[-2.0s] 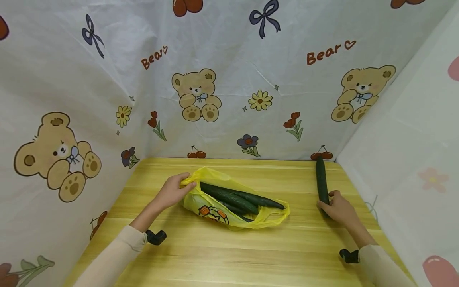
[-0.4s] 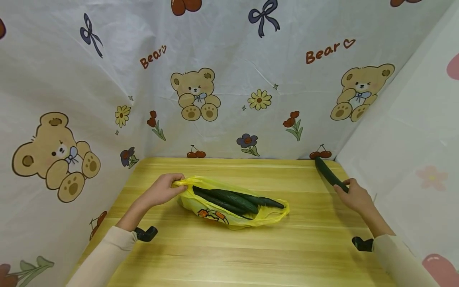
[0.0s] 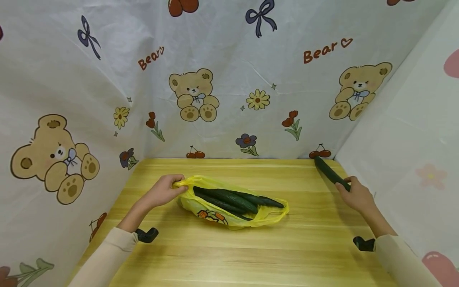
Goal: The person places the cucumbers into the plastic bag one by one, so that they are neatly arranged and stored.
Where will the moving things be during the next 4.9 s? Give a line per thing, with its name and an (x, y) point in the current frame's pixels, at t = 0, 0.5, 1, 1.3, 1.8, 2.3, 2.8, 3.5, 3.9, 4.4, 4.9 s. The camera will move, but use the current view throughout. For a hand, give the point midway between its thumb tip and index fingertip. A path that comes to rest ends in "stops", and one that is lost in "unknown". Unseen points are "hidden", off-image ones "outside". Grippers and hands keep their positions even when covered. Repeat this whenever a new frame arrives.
dark green cucumber: (332, 175) (329, 176) (321, 177) (313, 178) (301, 182) (292, 189) (283, 195) (271, 206) (256, 203) (239, 198) (222, 193)
right hand: (347, 182) (345, 182) (337, 184) (331, 186) (320, 189) (313, 195) (307, 201) (298, 211) (284, 208) (263, 203) (239, 197)

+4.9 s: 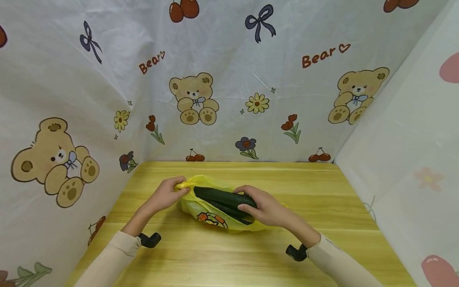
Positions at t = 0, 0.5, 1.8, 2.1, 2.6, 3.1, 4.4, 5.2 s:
yellow plastic bag: (227, 207) (227, 206) (227, 206) (227, 205) (227, 205) (227, 205) (265, 188) (267, 195)
dark green cucumber: (222, 197) (214, 196) (226, 203) (275, 193) stops
left hand: (189, 191) (189, 191) (189, 190) (173, 188) (169, 189) (173, 181) (231, 191) (270, 188)
right hand: (239, 200) (230, 199) (256, 203) (284, 199) (316, 197) (294, 200) (311, 155) (302, 194)

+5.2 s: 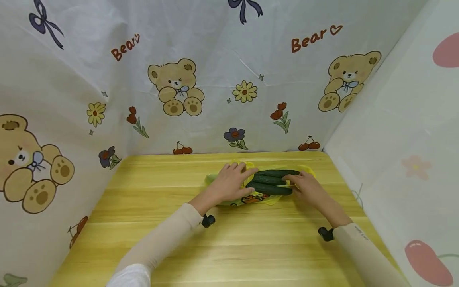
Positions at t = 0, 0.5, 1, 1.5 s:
yellow plastic bag: (257, 187) (256, 187) (256, 188) (259, 177)
left hand: (259, 180) (255, 186) (252, 183) (229, 166)
right hand: (291, 184) (298, 200) (313, 191) (309, 156)

